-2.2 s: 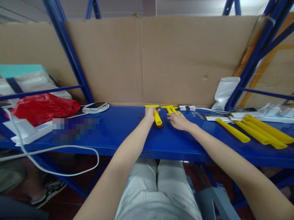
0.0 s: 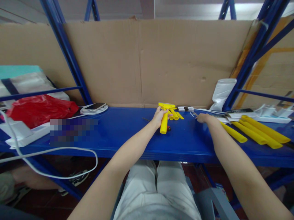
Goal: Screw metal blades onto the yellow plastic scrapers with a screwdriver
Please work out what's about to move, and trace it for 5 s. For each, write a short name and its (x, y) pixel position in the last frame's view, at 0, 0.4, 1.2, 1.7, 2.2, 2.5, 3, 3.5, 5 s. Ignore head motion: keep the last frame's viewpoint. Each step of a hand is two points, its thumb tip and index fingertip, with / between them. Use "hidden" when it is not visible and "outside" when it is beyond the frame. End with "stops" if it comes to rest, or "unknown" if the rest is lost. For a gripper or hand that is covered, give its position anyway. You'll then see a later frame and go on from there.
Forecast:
yellow plastic scraper: (164, 119) (164, 119) (164, 122) (161, 114) stops
thin metal blade: hidden hidden (181, 111) (198, 108) (198, 114) (197, 114) (196, 114) (196, 115) hidden
left hand: (168, 111)/(166, 105) (169, 110)/(166, 104) (174, 117)/(173, 109) (167, 112)/(168, 102) (167, 115)/(175, 109) (164, 115)/(174, 108) (165, 115)/(174, 108) (165, 115)/(174, 109) (164, 116)/(173, 107)

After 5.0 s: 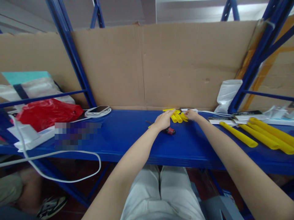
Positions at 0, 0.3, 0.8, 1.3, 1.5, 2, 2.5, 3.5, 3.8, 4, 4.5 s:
yellow plastic scraper: (165, 117) (165, 116) (168, 116) (178, 107) (183, 107) (173, 107) (167, 113) stops
left hand: (167, 118)/(176, 110) (168, 118)/(176, 109) (167, 117)/(173, 108) (171, 120)/(179, 107) (177, 122)/(184, 113) (177, 119)/(177, 112) (170, 116)/(169, 111) (169, 118)/(171, 117) stops
right hand: (186, 115)/(183, 116) (185, 117)/(183, 119) (174, 107)/(173, 109) (186, 100)/(185, 100) (193, 98)/(192, 98) (177, 103)/(175, 101) (171, 114)/(167, 115) (176, 118)/(172, 117) (176, 118)/(171, 117) (175, 119)/(171, 118) (175, 119)/(170, 115)

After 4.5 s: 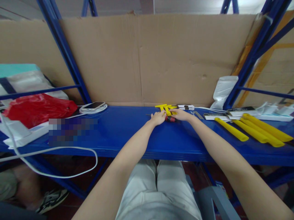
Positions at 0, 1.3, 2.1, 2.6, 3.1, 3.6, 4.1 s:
yellow plastic scraper: (231, 128) (231, 128) (231, 128) (231, 128) (227, 123) (224, 119) (187, 102)
black and white card sleeve: (215, 117) (215, 117) (215, 117) (215, 117) (212, 113) (210, 110) (181, 85)
right hand: (172, 115)/(167, 111) (177, 117)/(174, 110) (176, 116)/(174, 112) (177, 113)/(174, 109) unknown

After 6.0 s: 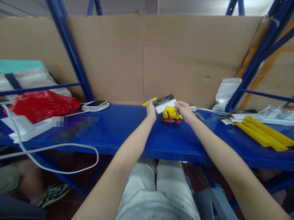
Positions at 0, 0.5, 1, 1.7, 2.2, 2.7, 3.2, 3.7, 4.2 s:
yellow plastic scraper: (158, 108) (154, 110) (154, 113) (160, 116) (161, 116) (160, 116) (159, 116) stops
red and black screwdriver: (169, 121) (169, 121) (169, 121) (169, 121) (169, 121) (169, 121) (173, 110) (186, 100) (186, 98)
black and white card sleeve: (165, 104) (166, 106) (185, 99) (187, 104) stops
left hand: (151, 98)/(155, 98) (155, 103)/(152, 100) (155, 106)/(153, 102) (163, 109)/(161, 104) (163, 108)/(163, 103) (162, 108)/(161, 105) (159, 105)/(160, 104) (157, 106)/(158, 106) (161, 108)/(160, 107)
right hand: (174, 101)/(176, 107) (173, 99)/(177, 106) (192, 100)/(194, 101) (194, 102)/(193, 101) (187, 102)/(187, 100) (172, 125)/(175, 123) (174, 105)/(176, 107) (195, 89)/(195, 94) (198, 88)/(197, 93)

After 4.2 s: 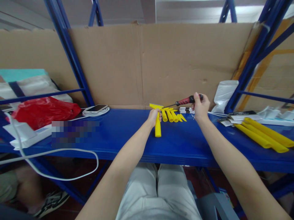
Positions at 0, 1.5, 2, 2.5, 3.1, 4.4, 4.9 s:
right hand: (196, 91)/(195, 96) (194, 92)/(194, 98) (193, 94)/(191, 100) (189, 95)/(190, 100) (190, 95)/(191, 101) (188, 97)/(189, 99) (188, 95)/(189, 101)

